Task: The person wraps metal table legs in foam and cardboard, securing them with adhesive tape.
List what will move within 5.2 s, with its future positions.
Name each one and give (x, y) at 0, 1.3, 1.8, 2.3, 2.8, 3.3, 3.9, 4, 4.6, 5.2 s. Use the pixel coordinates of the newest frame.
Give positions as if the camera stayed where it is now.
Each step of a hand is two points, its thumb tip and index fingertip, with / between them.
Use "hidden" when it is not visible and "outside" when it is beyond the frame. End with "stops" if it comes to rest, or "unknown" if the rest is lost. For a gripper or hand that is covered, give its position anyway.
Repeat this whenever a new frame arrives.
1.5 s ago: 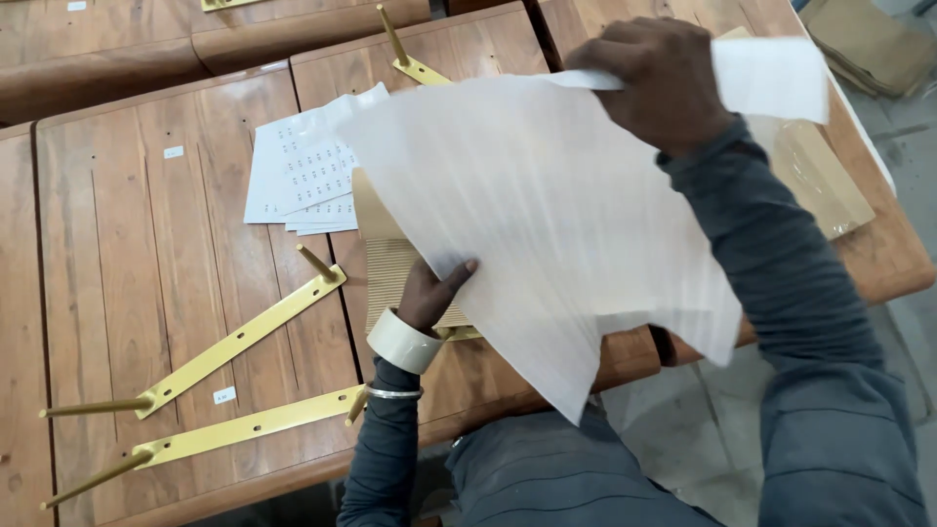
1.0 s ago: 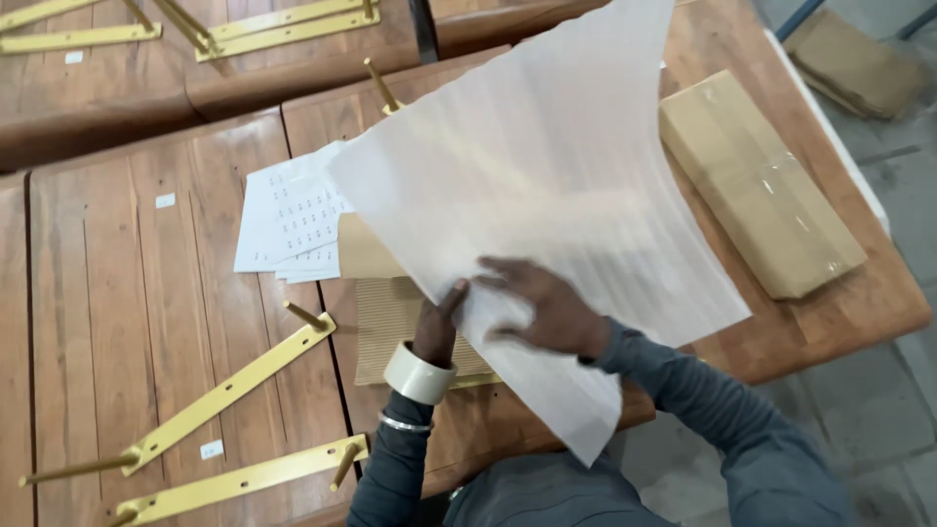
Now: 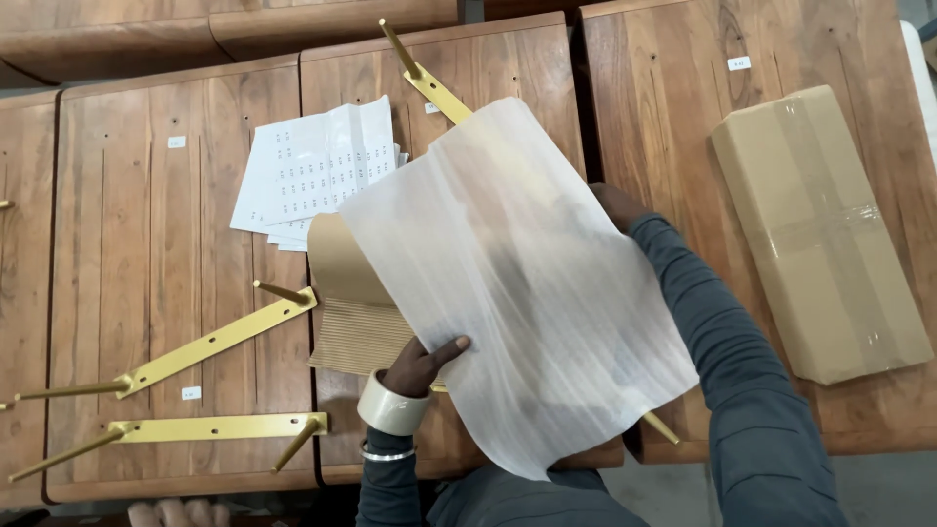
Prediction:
white foam sheet: (520, 285) (520, 253) (484, 288) (417, 278) (436, 273) (433, 232) (421, 256) (422, 257) (423, 256) (393, 291)
brown corrugated cardboard sheet: (359, 300) (359, 300) (439, 308) (426, 325) (412, 325) (371, 309) (420, 269) (420, 269) (399, 295) (399, 295)
gold two-pronged metal table leg: (534, 392) (534, 392) (534, 392) (534, 392) (534, 392) (534, 392) (534, 392) (534, 392) (534, 392) (495, 401)
left hand: (464, 342)/(465, 329) (504, 341)/(503, 306) (401, 288)/(437, 263) (400, 247)/(404, 228) (419, 273)/(412, 248) (374, 258)/(373, 238) (326, 252)/(304, 220) (326, 253)/(301, 221) (368, 314)/(368, 272) (330, 386)/(346, 361)
right hand: (576, 206)/(571, 198) (555, 303)/(561, 265) (554, 339)/(534, 298) (521, 365)/(493, 331) (526, 356)/(503, 320) (448, 350)/(427, 337) (458, 358)/(438, 329) (455, 362)/(436, 324) (431, 356)/(428, 329) (577, 443)/(586, 411)

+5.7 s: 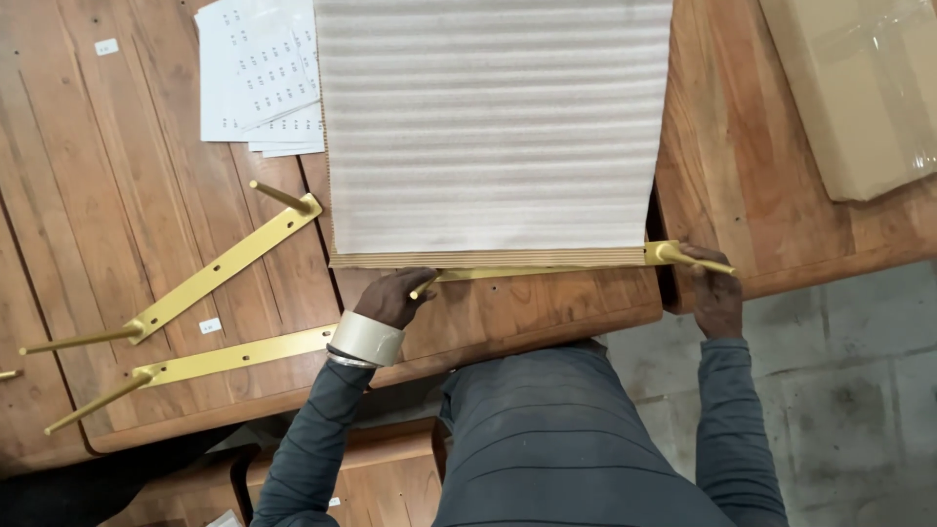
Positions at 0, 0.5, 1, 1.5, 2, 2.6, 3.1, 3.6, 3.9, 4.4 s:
white foam sheet: (490, 117) (490, 117) (490, 117) (504, 76) (505, 138) (528, 183) (517, 160) (501, 139) (502, 139) (543, 168)
brown corrugated cardboard sheet: (490, 124) (490, 124) (490, 124) (499, 82) (493, 91) (499, 116) (491, 109) (481, 97) (482, 96) (522, 148)
gold two-pronged metal table leg: (553, 269) (565, 279) (507, 151) (508, 152) (511, 167) (537, 209) (521, 180) (509, 161) (510, 162) (554, 212)
left hand: (433, 292)/(432, 270) (421, 230)/(416, 222) (393, 95)/(359, 83) (492, 247)/(496, 216) (504, 243)/(506, 236) (536, 286)/(535, 273) (517, 257)/(518, 253) (499, 267)/(500, 239) (491, 262)/(499, 240) (548, 301)/(550, 285)
right hand: (694, 264)/(689, 254) (734, 222)/(732, 213) (618, 80)/(625, 85) (532, 173)/(532, 144) (528, 171)/(532, 165) (554, 210)/(557, 203) (539, 181)/(543, 174) (532, 167)/(532, 158) (533, 166)/(537, 159) (572, 211)/(576, 204)

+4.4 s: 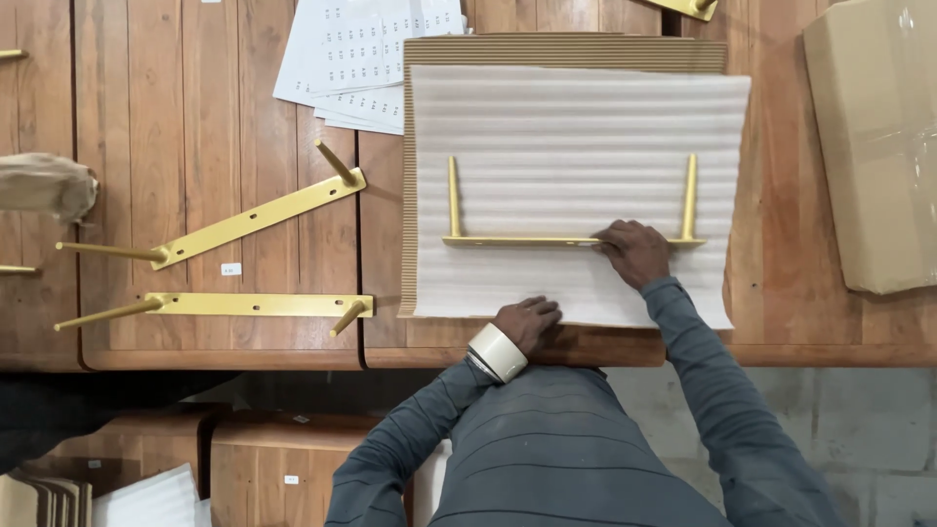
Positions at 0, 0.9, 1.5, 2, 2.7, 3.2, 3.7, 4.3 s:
white foam sheet: (574, 198) (566, 200) (583, 210) (583, 210) (583, 210) (584, 212) (571, 163) (576, 155)
gold two-pronged metal table leg: (574, 242) (564, 246) (580, 261) (579, 265) (574, 270) (577, 271) (593, 225) (593, 225)
left hand: (551, 326)/(556, 311) (545, 338)/(554, 307) (535, 332)/(554, 309) (534, 334)/(554, 310) (537, 335)/(553, 313) (540, 329)/(549, 318) (548, 210)/(542, 210) (512, 252)/(502, 229)
right hand: (591, 244)/(596, 239) (586, 249)/(590, 243) (600, 265)/(603, 259) (600, 270)/(602, 263) (597, 273)/(598, 266) (599, 274)/(600, 267) (598, 226)/(612, 191) (597, 185)/(603, 176)

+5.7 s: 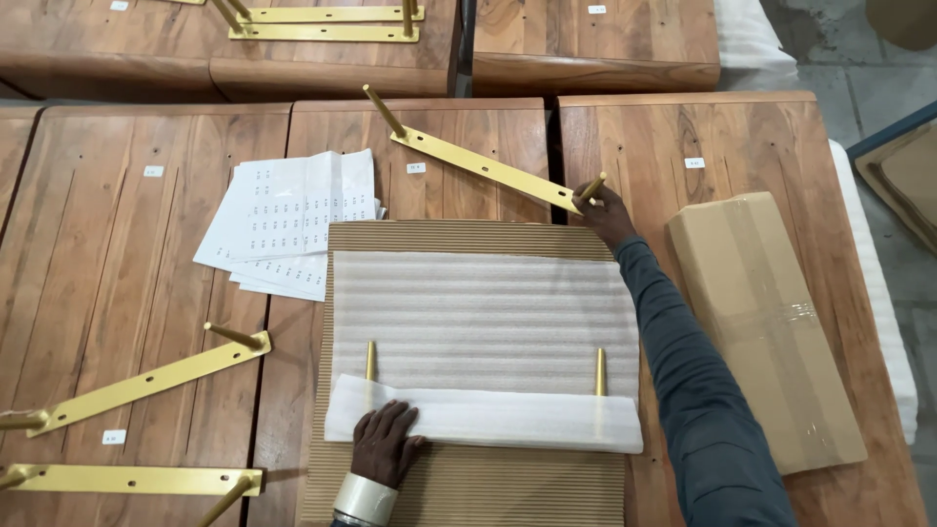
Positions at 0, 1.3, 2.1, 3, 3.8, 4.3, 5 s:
white foam sheet: (483, 348) (485, 359) (484, 377) (479, 378) (493, 383) (487, 416) (471, 414)
gold two-pronged metal table leg: (488, 170) (468, 206) (484, 366) (488, 352) stops
left hand: (420, 435)/(411, 411) (427, 436)/(416, 413) (432, 453)/(421, 429) (428, 456)/(417, 433) (429, 451)/(419, 430) (430, 454)/(419, 433) (457, 427)/(445, 397)
right hand: (575, 201)/(577, 195) (503, 242)/(502, 242) (571, 370)/(573, 356) (583, 357)/(575, 347) (543, 312)/(550, 275) (529, 429)/(522, 423) outside/(465, 505)

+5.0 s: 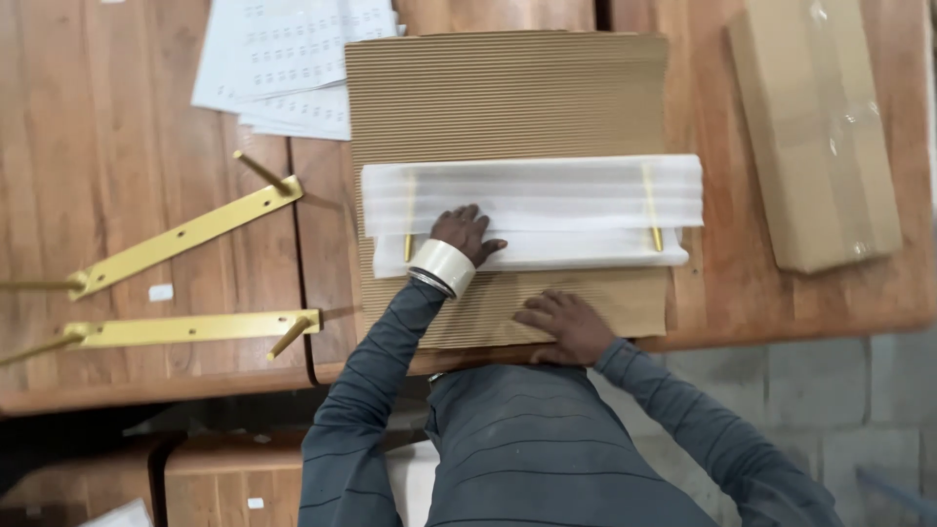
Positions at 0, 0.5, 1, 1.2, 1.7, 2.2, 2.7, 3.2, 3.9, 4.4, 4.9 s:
white foam sheet: (527, 212) (511, 196) (516, 189) (516, 189) (516, 189) (516, 189) (522, 201) (523, 207) (518, 205) stops
brown corrugated cardboard sheet: (509, 187) (492, 149) (496, 147) (498, 152) (506, 152) (496, 175) (503, 186) stops
left hand: (503, 241)/(484, 217) (466, 211)/(470, 217) (470, 235)/(463, 217) (477, 231)/(465, 212) (491, 225)/(475, 217) (494, 316)/(483, 291) (427, 226)/(410, 202) (414, 233)/(389, 210) (403, 233)/(390, 212) stops
right hand: (537, 340)/(522, 305) (531, 251)/(532, 243) (520, 217)/(523, 213) (519, 220)/(522, 216) (525, 219)/(529, 215) (543, 316)/(538, 306) (636, 191)/(653, 180) (640, 193)/(655, 182) (629, 189)/(645, 178) (625, 189)/(641, 179) (621, 188)/(637, 176)

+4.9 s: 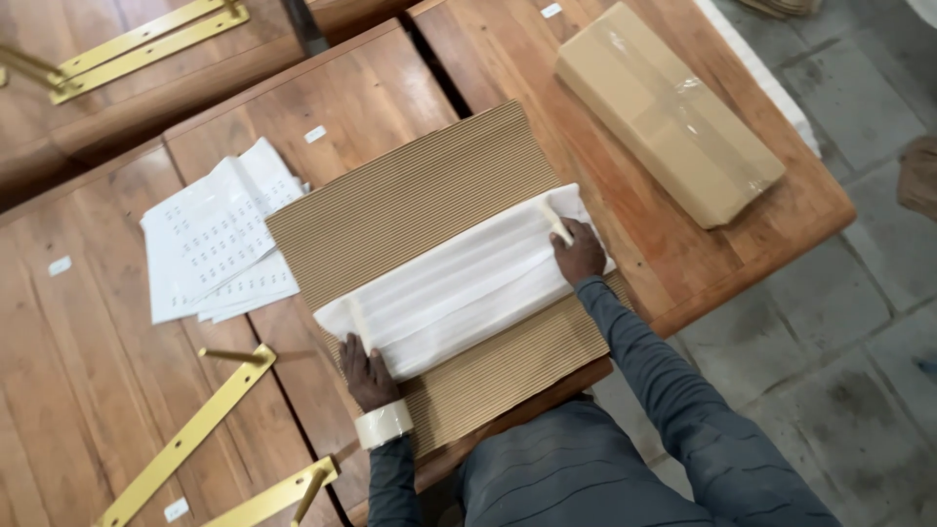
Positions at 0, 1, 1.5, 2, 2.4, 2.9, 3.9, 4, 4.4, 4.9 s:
white foam sheet: (461, 283) (465, 294) (465, 296) (467, 292) (468, 288) (460, 261) (448, 268) (448, 268) (447, 258) (447, 258)
brown corrugated cardboard sheet: (439, 271) (439, 271) (439, 271) (439, 271) (454, 276) (435, 235) (432, 241) (428, 245) (428, 233) (430, 248)
left hand: (372, 351)/(357, 337) (369, 351)/(356, 331) (480, 438)/(474, 389) (488, 434)/(484, 396) (479, 409)/(476, 390) (440, 304)/(435, 299) (475, 342)/(455, 307) (482, 345)/(453, 308) (479, 333)/(455, 301) (479, 331)/(453, 301)
right hand: (551, 236)/(560, 221) (494, 293)/(484, 282) (492, 292)/(485, 280) (492, 287)/(493, 284) (488, 287)/(492, 282) (469, 276)/(501, 268) (461, 292)/(473, 287) (460, 295)/(473, 290) (417, 187)/(412, 166) (411, 181)/(397, 160)

